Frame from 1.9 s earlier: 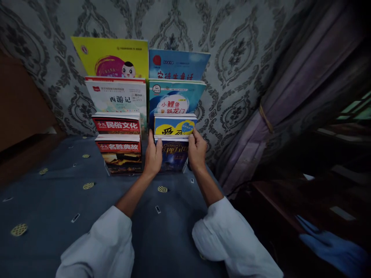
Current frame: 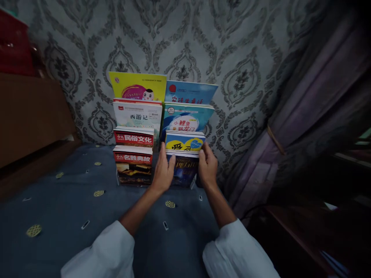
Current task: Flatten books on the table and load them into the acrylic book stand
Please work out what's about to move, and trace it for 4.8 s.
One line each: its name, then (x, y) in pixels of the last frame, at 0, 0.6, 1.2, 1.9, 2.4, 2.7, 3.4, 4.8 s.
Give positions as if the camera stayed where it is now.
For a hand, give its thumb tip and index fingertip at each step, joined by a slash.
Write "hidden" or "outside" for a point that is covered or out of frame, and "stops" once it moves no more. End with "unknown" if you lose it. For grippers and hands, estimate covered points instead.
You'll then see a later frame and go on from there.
left hand: (172, 155)/(166, 141) (114, 136)/(110, 127) (114, 128)/(120, 126) (116, 125)/(119, 126) (117, 126)/(119, 126) (111, 123)/(116, 123) (96, 122)/(113, 124) (126, 145)/(124, 131)

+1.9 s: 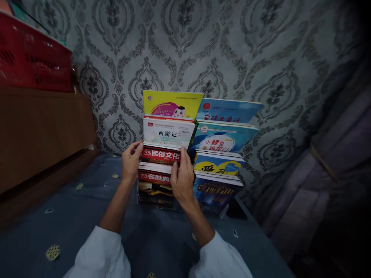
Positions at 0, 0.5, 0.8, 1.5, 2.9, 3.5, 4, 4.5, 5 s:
left hand: (143, 143)/(144, 143) (143, 144)/(143, 143) (138, 141)/(142, 139) (123, 139)/(138, 140) (153, 166)/(151, 150) (172, 158)/(171, 143) (182, 233)/(191, 223) (159, 220)/(167, 209) (165, 190)/(167, 173)
right hand: (176, 162)/(180, 145) (175, 162)/(179, 145) (175, 162)/(178, 145) (176, 163)/(178, 145) (175, 185)/(184, 163) (210, 200)/(213, 177) (239, 213)/(243, 202) (227, 221)/(228, 207) (227, 220)/(227, 207)

